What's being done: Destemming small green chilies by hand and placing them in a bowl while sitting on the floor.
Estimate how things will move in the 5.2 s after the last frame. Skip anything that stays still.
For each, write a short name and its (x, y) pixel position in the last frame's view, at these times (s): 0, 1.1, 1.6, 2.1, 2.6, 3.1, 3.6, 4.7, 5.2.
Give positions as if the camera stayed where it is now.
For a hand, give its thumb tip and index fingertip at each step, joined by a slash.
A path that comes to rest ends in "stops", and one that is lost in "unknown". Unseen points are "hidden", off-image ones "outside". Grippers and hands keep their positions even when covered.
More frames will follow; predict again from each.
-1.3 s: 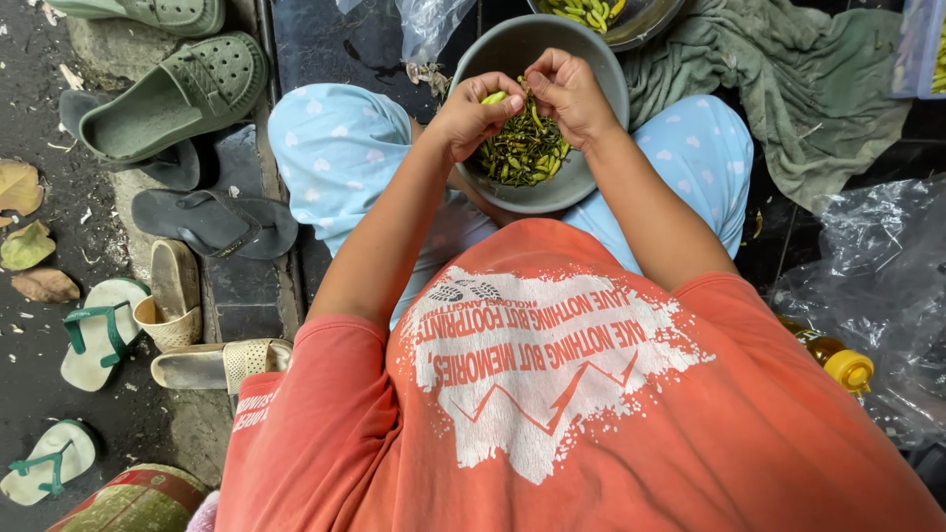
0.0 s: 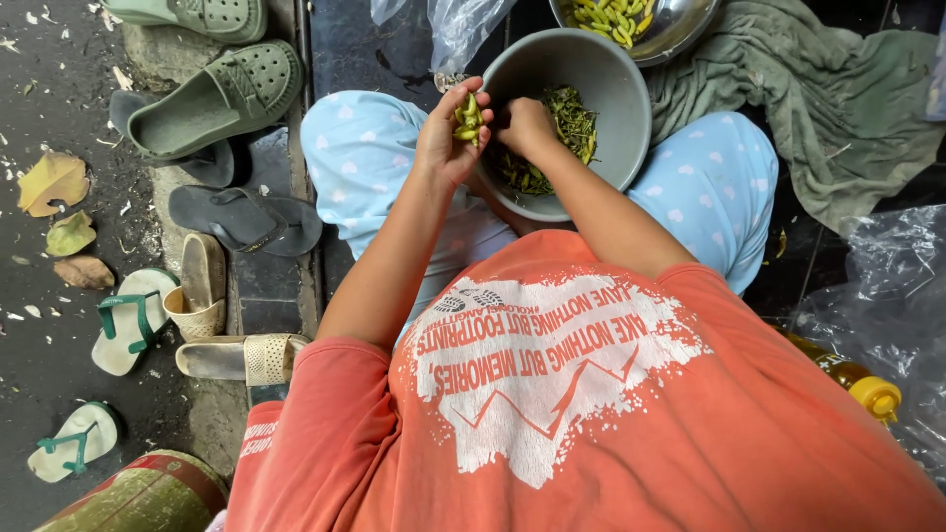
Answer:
grey plastic bowl: (562, 124) (562, 124) (562, 124) (562, 124) (562, 124) (562, 124) (562, 124) (580, 139) (575, 140)
handful of green chilies: (469, 118) (519, 121) (500, 142) (536, 123) (518, 138) (537, 126) (560, 136) hidden hidden
left hand: (467, 88)/(476, 82) (541, 117)/(543, 121) (507, 106)/(514, 116) (559, 121)/(557, 111) (538, 134)/(531, 129) (567, 124)/(562, 127) (580, 156)/(582, 148) (517, 91)/(522, 78) (498, 82)/(517, 85)
right hand: (498, 130)/(501, 129) (563, 107)/(562, 110) (561, 117)/(560, 108) (571, 99)/(576, 100) (585, 114)/(577, 121) (575, 120)/(576, 103) (594, 136)/(589, 144) (532, 165)/(575, 151) (600, 114)/(567, 113)

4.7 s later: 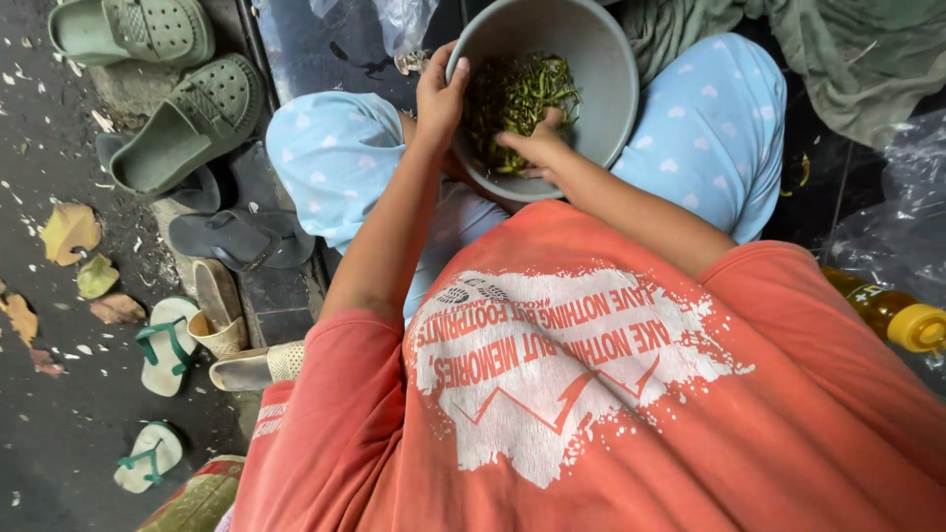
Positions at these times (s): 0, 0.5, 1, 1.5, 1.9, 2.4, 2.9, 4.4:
few small green chilies: hidden hidden hidden (496, 101) (504, 83) (453, 94) (476, 92) (495, 113)
left hand: (464, 60)/(468, 45) (440, 55)/(465, 53) (408, 70)/(417, 60) (463, 99)/(465, 88) (496, 78)/(490, 87) (443, 83)/(463, 86) (503, 92)/(495, 83) (494, 74)/(515, 95)
right hand: (497, 134)/(544, 110) (557, 67)/(526, 72) (522, 90)/(511, 76) (506, 97)/(492, 99) (505, 81)/(514, 81) (493, 118)/(494, 111) (502, 82)/(508, 79) (508, 89)/(524, 93)

